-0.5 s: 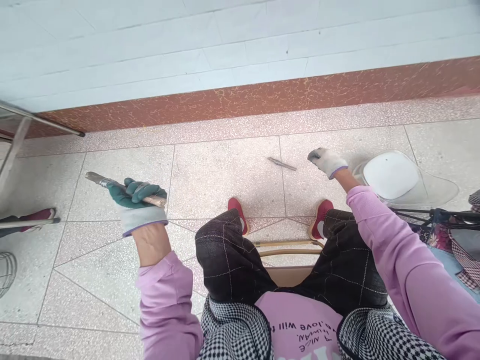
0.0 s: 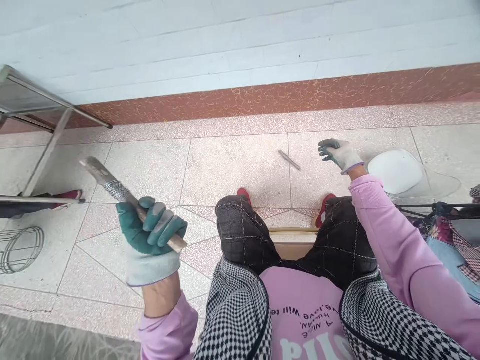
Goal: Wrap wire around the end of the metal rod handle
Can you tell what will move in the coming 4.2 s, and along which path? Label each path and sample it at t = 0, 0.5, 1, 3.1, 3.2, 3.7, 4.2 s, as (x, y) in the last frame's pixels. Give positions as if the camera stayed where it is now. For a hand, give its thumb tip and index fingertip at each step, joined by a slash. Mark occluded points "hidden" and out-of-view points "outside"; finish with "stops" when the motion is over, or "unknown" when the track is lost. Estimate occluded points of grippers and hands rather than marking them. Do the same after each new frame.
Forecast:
long rod handle wrapped with wire: (133, 205) (143, 265) (115, 353) outside (6, 309) (40, 249) (73, 247)
thin metal wire: hidden hidden hidden (247, 310) (245, 297) (303, 285) (317, 314)
left hand: (105, 202)/(135, 213) (123, 259)/(156, 280) (106, 357)/outside outside outside/(17, 315) outside/(46, 246) (34, 251)/(80, 244)
right hand: (322, 152)/(317, 147) (339, 201)/(333, 195) (306, 209)/(300, 206) (275, 290)/(262, 285) (281, 289)/(268, 282) (345, 297)/(326, 285) outside

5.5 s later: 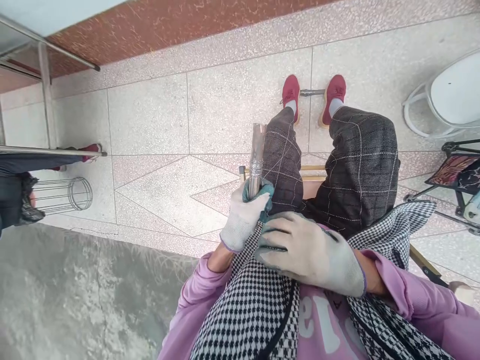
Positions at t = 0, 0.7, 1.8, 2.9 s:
long rod handle wrapped with wire: (255, 178) (255, 171) (266, 164) (306, 184)
left hand: (272, 190)/(267, 191) (273, 179)/(269, 176) (286, 174)/(282, 170) (298, 188)/(302, 175)
right hand: (265, 259)/(263, 261) (291, 169)/(281, 172) (295, 162)/(281, 162) (297, 176)/(312, 179)

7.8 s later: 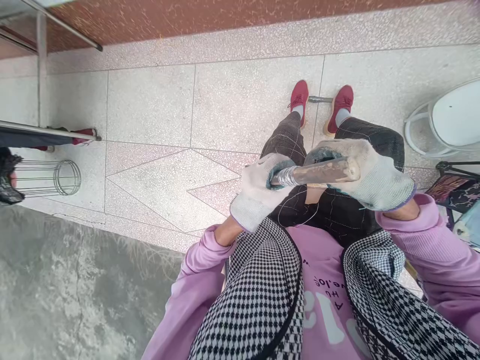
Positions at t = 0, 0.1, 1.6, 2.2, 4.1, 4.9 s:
long rod handle wrapped with wire: (289, 176) (278, 160) (275, 158) (278, 157) (291, 151) (294, 154)
thin metal wire: (291, 197) (318, 207) (299, 177) (301, 201) (311, 203) (318, 165)
left hand: (295, 175)/(292, 173) (291, 170)/(287, 172) (293, 165)/(285, 164) (298, 164)/(285, 164) (309, 166)/(292, 170) (318, 167)/(298, 175)

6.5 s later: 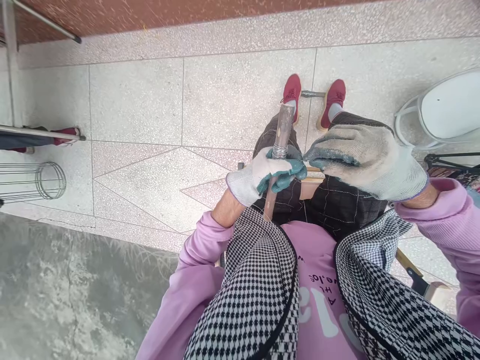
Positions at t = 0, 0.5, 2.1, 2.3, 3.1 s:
long rod handle wrapped with wire: (278, 158) (280, 170) (86, 200) (89, 206) (130, 188)
thin metal wire: (306, 165) hidden (308, 172) (313, 179) (311, 157)
left hand: (304, 168)/(292, 164) (290, 175)/(282, 175) (72, 177)/(72, 195) (83, 187)/(80, 200) (134, 165)/(126, 167)
right hand: (314, 161)/(304, 163) (304, 167)/(307, 174) unknown

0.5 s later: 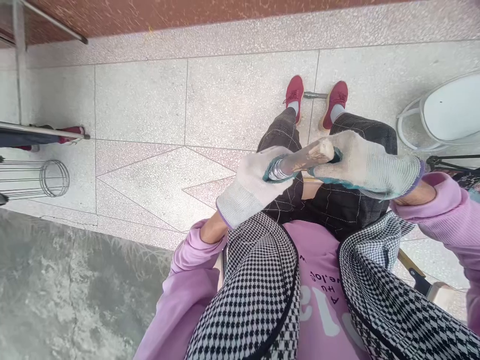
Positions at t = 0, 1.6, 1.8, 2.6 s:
long rod handle wrapped with wire: (283, 168) (92, 196) (95, 202) (135, 185)
thin metal wire: hidden (311, 172) (316, 178) (314, 157)
left hand: (293, 173)/(286, 173) (79, 174)/(78, 192) (89, 184)/(86, 197) (140, 163)/(132, 164)

